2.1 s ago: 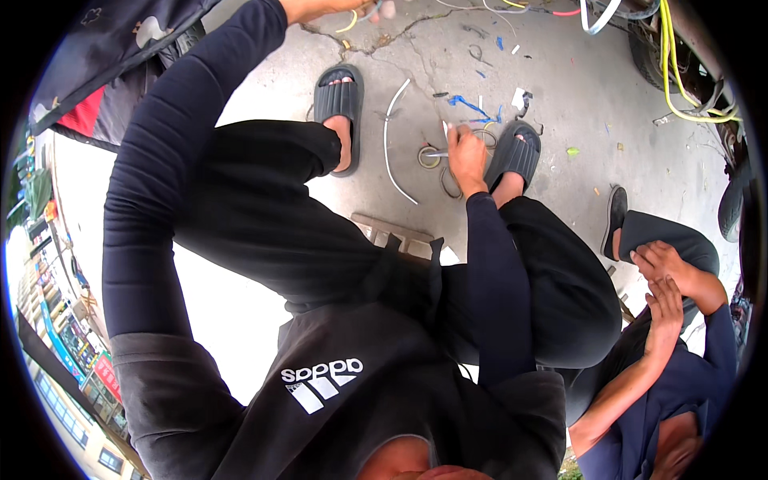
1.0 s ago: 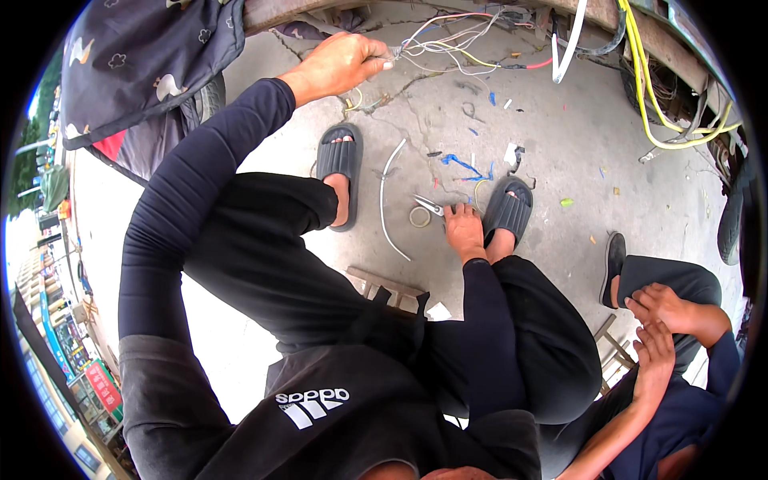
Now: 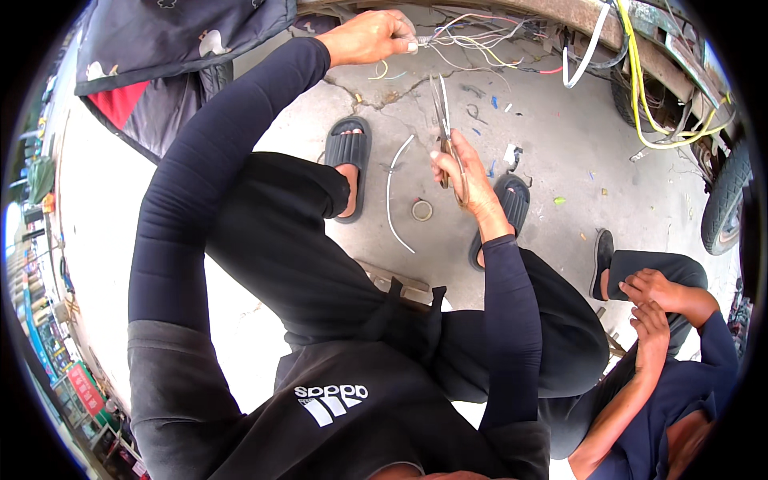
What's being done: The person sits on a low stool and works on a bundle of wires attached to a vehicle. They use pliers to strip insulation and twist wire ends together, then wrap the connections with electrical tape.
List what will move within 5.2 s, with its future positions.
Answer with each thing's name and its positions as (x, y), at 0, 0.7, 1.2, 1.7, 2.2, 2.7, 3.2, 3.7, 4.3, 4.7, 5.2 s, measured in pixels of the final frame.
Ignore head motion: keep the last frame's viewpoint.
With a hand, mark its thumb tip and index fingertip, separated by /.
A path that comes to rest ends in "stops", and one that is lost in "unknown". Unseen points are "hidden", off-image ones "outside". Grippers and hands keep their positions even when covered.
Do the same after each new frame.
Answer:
metal scissors: (446, 142) (439, 107) (435, 100) (428, 96) (443, 129) (455, 138) (456, 147) (454, 128) (444, 114) (447, 122) (444, 179)
bundle of thin colored wires: (456, 40) (459, 28) (456, 29) (454, 26) (453, 35) (471, 50) (494, 66) (476, 60) (458, 57) (456, 69) (469, 68)
left hand: (413, 49)/(407, 42) (414, 30)/(412, 37) (411, 32)/(413, 37) (416, 39)/(412, 42) (391, 57)/(388, 56) (456, 82)/(412, 72) (456, 92)/(445, 87) (426, 80)/(417, 79) (412, 77)/(407, 75) (405, 98)/(401, 95) (436, 94)/(416, 89)
right hand: (432, 153)/(433, 139) (437, 106)/(434, 108) (433, 93)/(423, 92) (422, 81)/(422, 96) (423, 122)/(430, 119) (447, 144)/(453, 152) (462, 175)/(473, 184) (447, 156)/(453, 169) (423, 126)/(434, 148) (413, 143)/(425, 159) (434, 190)/(436, 200)

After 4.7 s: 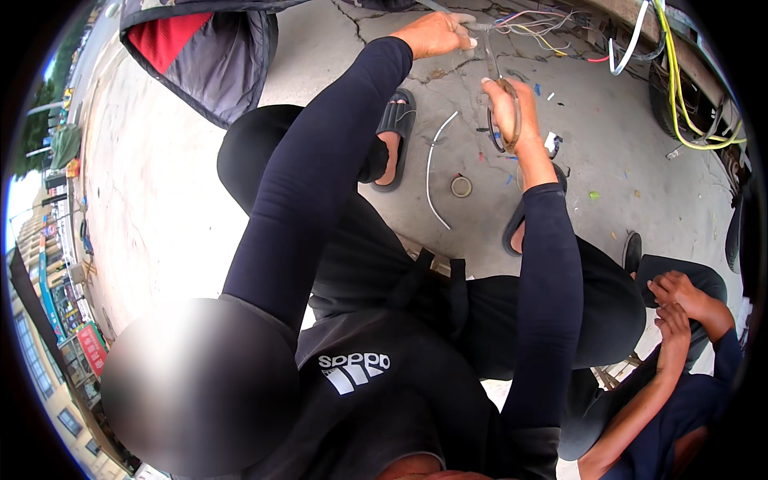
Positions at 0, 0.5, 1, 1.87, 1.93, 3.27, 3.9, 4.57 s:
metal scissors: (498, 89) (487, 150) (491, 136) (463, 201) (463, 200) (460, 190) stops
bundle of thin colored wires: (518, 26) (528, 30) (550, 34) (553, 27) (548, 23) (533, 8) (541, 4) (577, 15)
left hand: (473, 44)/(467, 45) (499, 48)/(478, 45) (535, 42)/(521, 21) (532, 17)/(521, 19) (529, 14)/(518, 15) (517, 3)/(515, 3) outside (540, 1)/(538, 9)
right hand: (481, 81)/(490, 99) (490, 142)/(490, 152) (524, 117)/(509, 124) (487, 196)/(491, 193) (488, 184)/(493, 179) (535, 29)/(531, 32) (543, 9)/(540, 13) (615, 23)/(621, 22)

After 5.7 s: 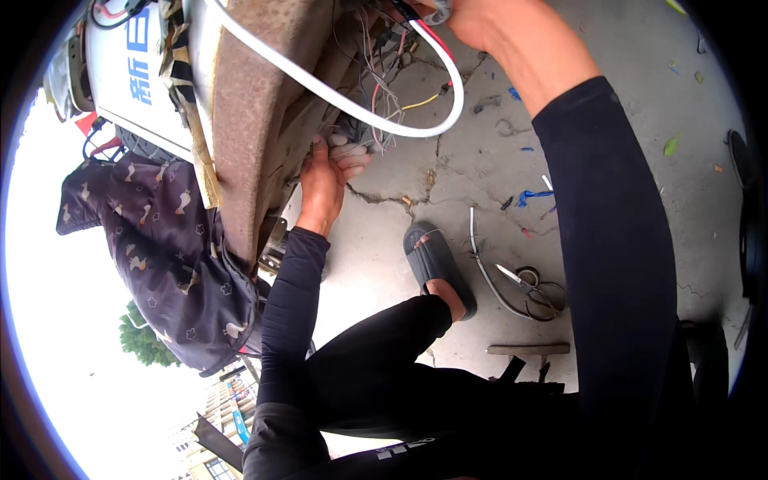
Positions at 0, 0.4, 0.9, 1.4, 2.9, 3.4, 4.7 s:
metal scissors: (528, 287) (528, 287) (528, 287) (526, 293) (423, 203) (425, 211) (538, 311)
bundle of thin colored wires: (377, 110) (341, 179) (305, 232) (280, 273) (274, 280) (287, 272) (236, 468)
left hand: (319, 136)/(345, 145) (314, 230)/(324, 233) (324, 260)/(330, 250) (275, 288)/(276, 271) (276, 299)/(281, 280) (289, 301)/(295, 288) (267, 465)/(242, 443)
right hand: outside (460, 284)/(472, 284) (469, 337)/(474, 331) (453, 347)/(453, 342) (273, 322)/(280, 317) (293, 330)/(301, 330) outside

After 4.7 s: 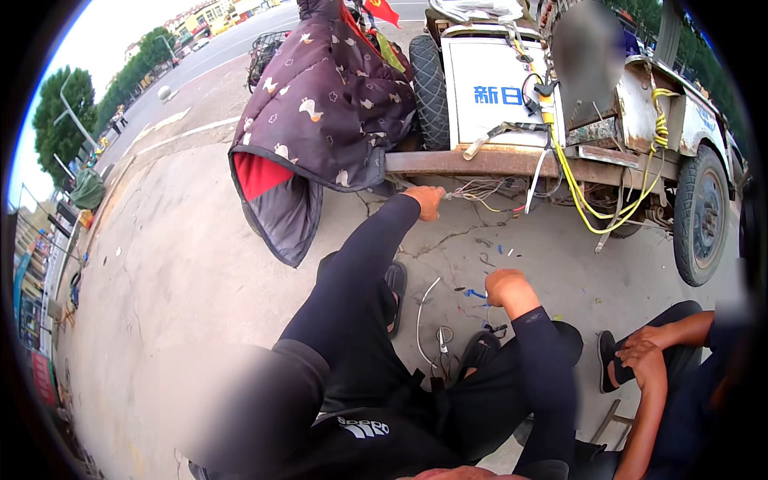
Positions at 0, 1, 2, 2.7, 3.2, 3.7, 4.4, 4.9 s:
bundle of thin colored wires: (473, 192) (474, 166) (482, 184) (482, 177) (485, 172) (482, 172) (466, 179) (463, 180)
left hand: (437, 218)/(438, 194) (457, 178)/(453, 170) (468, 187)/(464, 185) (466, 177)/(463, 180) (467, 178)/(464, 175) (464, 180)/(460, 177) (442, 192)/(444, 185) (440, 193)/(443, 185)
right hand: (483, 297)/(489, 286) (471, 228)/(476, 222) (482, 238)/(485, 237) (492, 212)/(496, 205) (497, 206)/(500, 202) (491, 206)/(495, 201) (474, 218)/(476, 206) (473, 223)/(475, 210)

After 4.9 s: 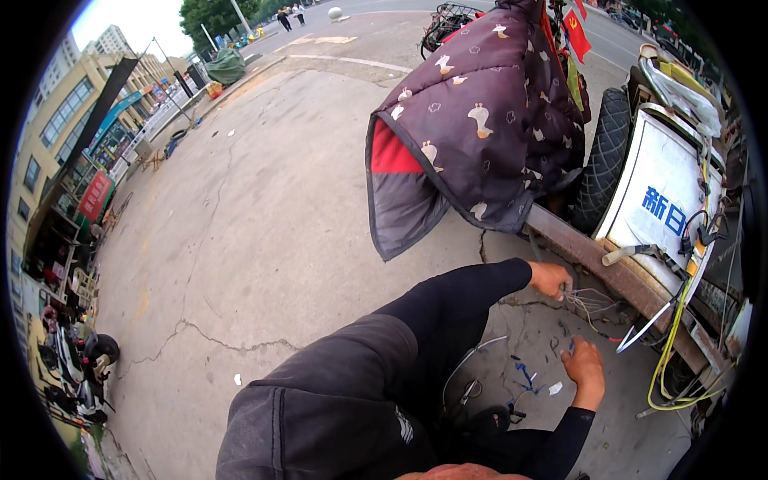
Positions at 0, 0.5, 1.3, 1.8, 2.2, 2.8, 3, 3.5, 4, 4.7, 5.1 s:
left hand: (558, 301)/(566, 292) (561, 300)/(566, 290) (579, 293)/(576, 292) (582, 293)/(579, 292) (589, 292)/(585, 293) (593, 281)/(591, 282) (591, 287)/(590, 288) (593, 297)/(588, 297) (584, 290)/(582, 291) (582, 288)/(580, 287) (577, 291)/(576, 292)
right hand: (564, 356)/(575, 343) (560, 357)/(571, 343) (573, 344)/(580, 337) (588, 310)/(582, 309) (598, 307)/(591, 303) (599, 303)/(592, 299) (598, 303)/(589, 298) (528, 339)/(531, 337) (530, 346)/(533, 344) (527, 336)/(532, 336) (557, 306)/(557, 306)

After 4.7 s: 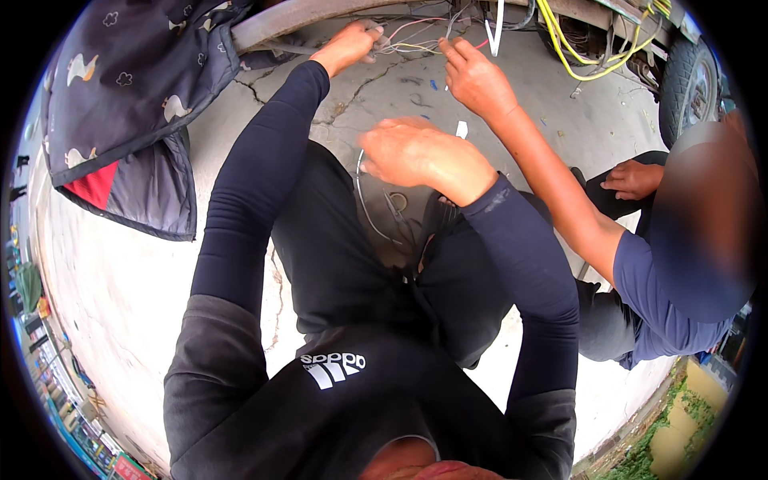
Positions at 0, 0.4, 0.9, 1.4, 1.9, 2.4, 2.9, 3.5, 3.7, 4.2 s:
bundle of thin colored wires: (413, 42) (415, 47) (427, 46) (422, 38) (417, 31) (406, 35) (398, 45) (399, 60) (406, 51) (405, 21)
left hand: (384, 32)/(382, 34) (380, 41)/(381, 43) (396, 46)/(397, 48) (392, 23)/(393, 25) (388, 23)/(392, 25) (349, 39)/(353, 47) (332, 34)/(340, 40) (329, 87)/(335, 79) (332, 77)/(337, 73) (358, 24)/(356, 24)
right hand: (369, 167)/(376, 155) (374, 83)/(376, 80) (445, 58)/(433, 53) (443, 52)/(436, 51) (427, 57)/(428, 63) (429, 169)/(429, 134) (448, 170)/(449, 133) (447, 177)/(449, 140) (452, 169)/(453, 131) (468, 124)/(472, 98)

